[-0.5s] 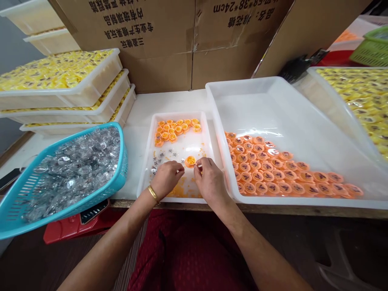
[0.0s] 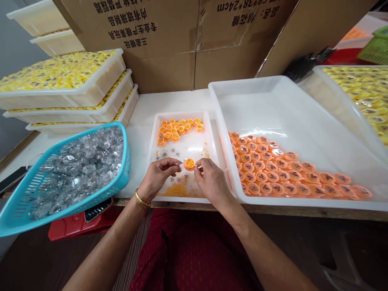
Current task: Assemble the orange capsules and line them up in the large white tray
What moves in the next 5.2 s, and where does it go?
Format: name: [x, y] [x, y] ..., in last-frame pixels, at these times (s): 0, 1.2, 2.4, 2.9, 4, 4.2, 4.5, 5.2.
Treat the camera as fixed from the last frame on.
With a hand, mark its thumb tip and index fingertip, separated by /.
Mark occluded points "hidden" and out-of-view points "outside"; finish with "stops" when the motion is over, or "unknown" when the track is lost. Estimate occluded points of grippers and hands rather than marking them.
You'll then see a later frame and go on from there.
clear printed capsule lid: [179, 165] [187, 165] [190, 164] [189, 164] hidden hidden hidden hidden
left hand: [180, 167]/[181, 164] [186, 162]/[186, 162] [194, 164]/[191, 160] [192, 173]/[189, 169] unknown
right hand: [197, 167]/[195, 168] [195, 169]/[193, 169] [193, 165]/[194, 161] [190, 167]/[195, 164] [321, 158]/[326, 156] unknown

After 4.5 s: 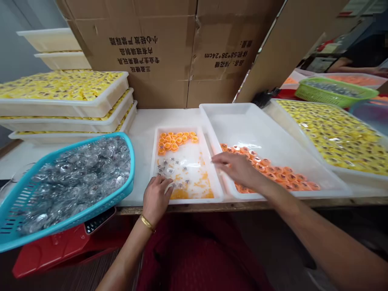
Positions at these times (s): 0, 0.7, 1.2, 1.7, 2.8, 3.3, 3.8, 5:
orange capsule cup: hidden hidden [179, 145] [181, 160] [192, 177] [200, 172] [203, 171] [200, 173]
left hand: [171, 185]/[174, 180] [179, 181]/[181, 185] [177, 177]/[177, 183] [172, 180]/[176, 183] [192, 175]/[193, 175] [194, 172]/[198, 170] [190, 173]/[190, 175] [183, 176]/[184, 176]
right hand: [221, 162]/[216, 160] [176, 149]/[178, 145] [182, 147]/[180, 147] [188, 162]/[188, 165] [199, 180]/[200, 182] [206, 177]/[204, 176] [207, 176]/[210, 176] [204, 177]/[208, 179]

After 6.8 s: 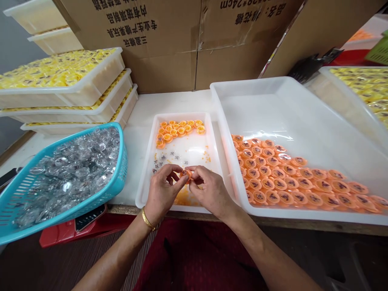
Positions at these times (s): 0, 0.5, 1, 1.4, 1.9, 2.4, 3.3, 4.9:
orange capsule cup: [186, 175] [187, 176] [186, 175] [187, 175] [186, 180] [188, 177] [192, 160] hidden
clear printed capsule lid: [184, 172] [174, 171] [169, 170] [169, 167] [186, 176] [188, 176] [192, 158] hidden
left hand: [187, 175]/[183, 174] [176, 171]/[172, 164] [169, 172]/[166, 167] [169, 174]/[170, 164] [189, 175]/[196, 161] [191, 172]/[190, 171] [196, 159]/[195, 156] unknown
right hand: [192, 180]/[193, 182] [191, 180]/[195, 182] [191, 178]/[195, 181] [190, 177]/[195, 180] [186, 182]/[196, 183] [192, 181]/[194, 182] [194, 160]/[193, 154] [335, 160]/[339, 156]

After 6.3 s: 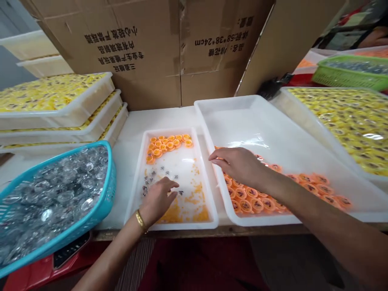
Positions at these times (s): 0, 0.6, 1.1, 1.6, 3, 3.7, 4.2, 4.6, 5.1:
orange capsule cup: [189, 143] [190, 143] [184, 160] [181, 172] [181, 193] [182, 189] stops
left hand: [175, 189]/[179, 186] [175, 198]/[183, 194] [164, 194]/[169, 193] [171, 211]/[175, 205] [175, 190]/[180, 195] [159, 211]/[162, 214] [165, 200]/[167, 197] [162, 203]/[166, 197] [164, 188]/[163, 192]
right hand: [217, 159]/[212, 161] [191, 144]/[192, 141] [183, 159]/[185, 157] [180, 175]/[177, 171] [180, 196]/[179, 192] [181, 193]/[180, 186] [179, 192]/[179, 183] [181, 193]/[179, 183] [177, 192]/[176, 183]

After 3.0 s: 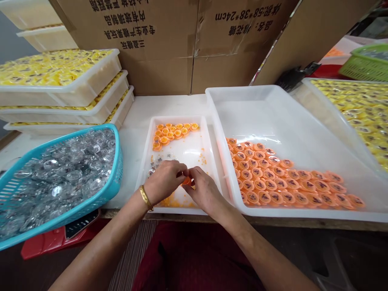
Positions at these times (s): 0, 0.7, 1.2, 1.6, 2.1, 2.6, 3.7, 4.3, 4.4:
orange capsule cup: [186, 180] [187, 176] [188, 174] [189, 174] [187, 175] [188, 172] stops
clear printed capsule lid: hidden hidden hidden hidden [170, 175] [181, 164] [182, 166] stops
left hand: [182, 176]/[187, 181] [164, 195]/[167, 198] [170, 185]/[172, 183] [167, 188]/[171, 183] [170, 174]/[169, 178] [179, 162]/[177, 165] [184, 165]/[181, 162] [181, 161]/[177, 163] [184, 161]/[180, 163]
right hand: [186, 182]/[185, 179] [187, 179]/[186, 173] [186, 178]/[186, 170] [188, 179]/[186, 170] [184, 178]/[182, 170] [186, 175]/[185, 167] [190, 176]/[186, 163] stops

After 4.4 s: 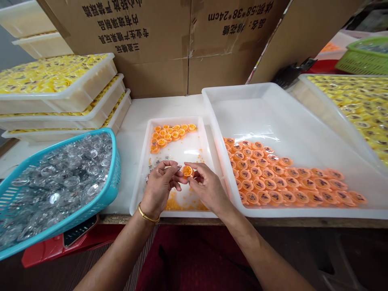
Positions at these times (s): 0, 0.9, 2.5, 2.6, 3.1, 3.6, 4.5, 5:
clear printed capsule lid: [180, 171] [188, 169] hidden hidden hidden hidden hidden hidden
orange capsule cup: hidden [192, 127] [192, 127] [192, 127] [192, 127] [190, 129] [184, 171] [183, 174]
left hand: [181, 164]/[177, 165] [192, 169]/[187, 169] [171, 172]/[174, 175] [160, 167]/[164, 167] [176, 165]/[175, 164] [171, 165]/[172, 168] [166, 183]/[166, 188] [178, 179]/[179, 181]

